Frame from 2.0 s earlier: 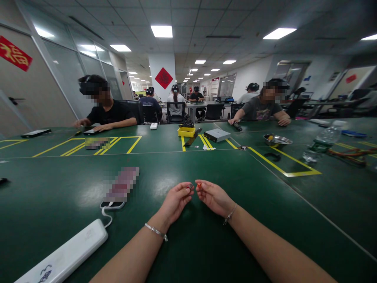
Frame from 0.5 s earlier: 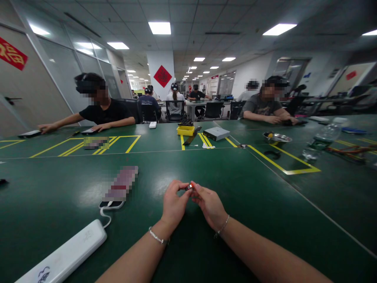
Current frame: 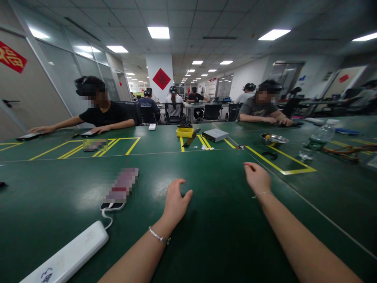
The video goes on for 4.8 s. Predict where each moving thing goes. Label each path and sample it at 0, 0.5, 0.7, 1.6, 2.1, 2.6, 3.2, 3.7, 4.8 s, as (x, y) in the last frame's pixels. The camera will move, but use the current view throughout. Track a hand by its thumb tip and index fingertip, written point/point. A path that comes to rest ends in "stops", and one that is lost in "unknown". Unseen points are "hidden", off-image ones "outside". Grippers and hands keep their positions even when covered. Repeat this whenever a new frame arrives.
small orange plastic connector housing: (244, 164) hidden hidden hidden hidden hidden hidden hidden (196, 188)
left hand: (189, 192)/(186, 183) (189, 193)/(189, 188) (189, 193)/(189, 186) (195, 202)/(198, 195) (195, 202)/(198, 197) (195, 201)/(197, 196) (199, 206)/(203, 196) (197, 197)/(199, 195) (189, 190)/(192, 182)
right hand: (246, 168)/(244, 167) (318, 196)/(317, 195) (291, 181)/(295, 178) (299, 189)/(310, 186) (305, 192)/(313, 195) unknown

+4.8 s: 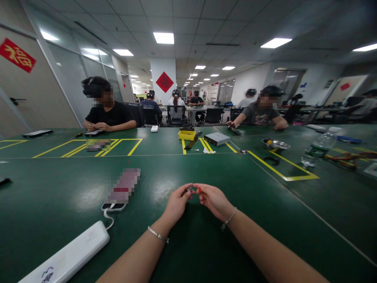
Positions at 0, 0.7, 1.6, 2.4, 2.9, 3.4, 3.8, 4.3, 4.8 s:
small orange plastic connector housing: (199, 191) (203, 189) (198, 191) (201, 189) (241, 194) (285, 201) (331, 207) stops
left hand: (190, 193)/(193, 185) (190, 189)/(193, 196) (194, 195)/(195, 191) (197, 200)/(195, 190) (193, 198)/(193, 191) (193, 199)/(196, 194) (200, 205)/(201, 192) stops
right hand: (200, 186)/(196, 185) (203, 189)/(200, 188) (199, 190)/(198, 190) (201, 189)/(200, 185) (316, 196)/(312, 194) (323, 192)/(315, 181) (206, 205)/(199, 193) (320, 202)/(347, 204) (322, 199)/(331, 199)

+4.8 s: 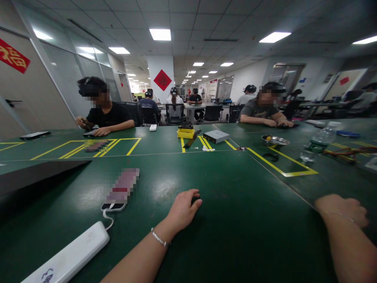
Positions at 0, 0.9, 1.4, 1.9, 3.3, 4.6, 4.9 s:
small orange plastic connector housing: (331, 202) (331, 202) hidden hidden (198, 189) (193, 187) (195, 187)
small silver metal connector piece: hidden (197, 196) hidden hidden (193, 189) hidden hidden
left hand: (200, 201)/(200, 191) (199, 198)/(200, 195) (189, 187)/(190, 188) (188, 186)/(191, 186) (193, 191)/(192, 189) (192, 188)/(194, 193) (194, 190)/(196, 195)
right hand: (322, 194)/(331, 194) (199, 201)/(195, 195) (300, 190)/(309, 185) (281, 182)/(277, 180) (200, 190)/(199, 187) (195, 191)/(191, 185) (194, 194)/(192, 185)

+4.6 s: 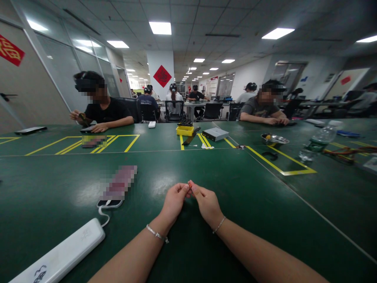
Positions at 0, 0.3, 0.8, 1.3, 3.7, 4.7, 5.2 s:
small orange plastic connector housing: (190, 184) (192, 185) (267, 169) hidden (329, 203) hidden hidden
small silver metal connector piece: hidden hidden hidden hidden (283, 176) (186, 188) (188, 185)
left hand: (190, 185)/(192, 190) (191, 187)/(194, 192) (199, 198)/(201, 197) (198, 200)/(201, 198) (199, 203)/(202, 195) (184, 182)/(189, 186) (188, 185)/(189, 181)
right hand: (193, 188)/(188, 183) (191, 191)/(190, 183) (265, 170)/(264, 169) (319, 198)/(326, 195) (279, 179)/(278, 179) (298, 190)/(302, 187) (278, 183)/(274, 182)

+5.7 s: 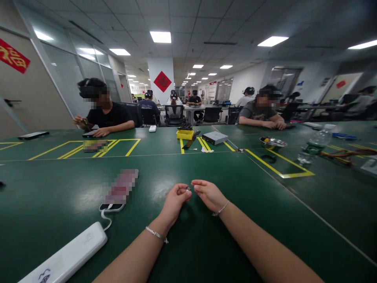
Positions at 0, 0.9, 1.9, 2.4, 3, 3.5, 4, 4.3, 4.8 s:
small orange plastic connector housing: hidden (196, 189) (190, 189) hidden hidden (326, 208) stops
small silver metal connector piece: (188, 189) (192, 192) hidden hidden hidden hidden hidden hidden (277, 182)
left hand: (192, 192)/(188, 188) (194, 195)/(192, 191) (193, 195)/(193, 191) (191, 195)/(191, 188) (190, 196)/(192, 194) (195, 202)/(194, 187) (195, 201)/(194, 190) stops
right hand: (194, 186)/(195, 184) (198, 186)/(197, 188) (191, 192)/(191, 189) (286, 183)/(283, 181) (318, 194)/(315, 192) (208, 201)/(203, 191) unknown

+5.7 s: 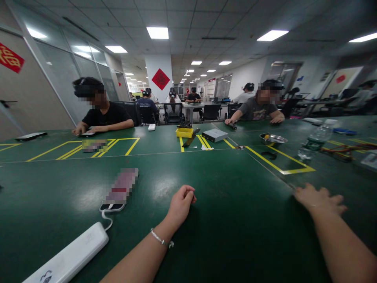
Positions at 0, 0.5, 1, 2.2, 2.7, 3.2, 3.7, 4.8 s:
small silver metal connector piece: (227, 186) (196, 191) hidden (193, 189) (195, 189) (195, 191) (193, 190) (191, 190)
right hand: (296, 187)/(301, 190) (282, 184)/(280, 187) (198, 188)/(199, 185) (202, 186)/(202, 188) (202, 188)/(204, 188) (202, 185)/(200, 187) (200, 185)/(194, 186) (199, 189)/(193, 187)

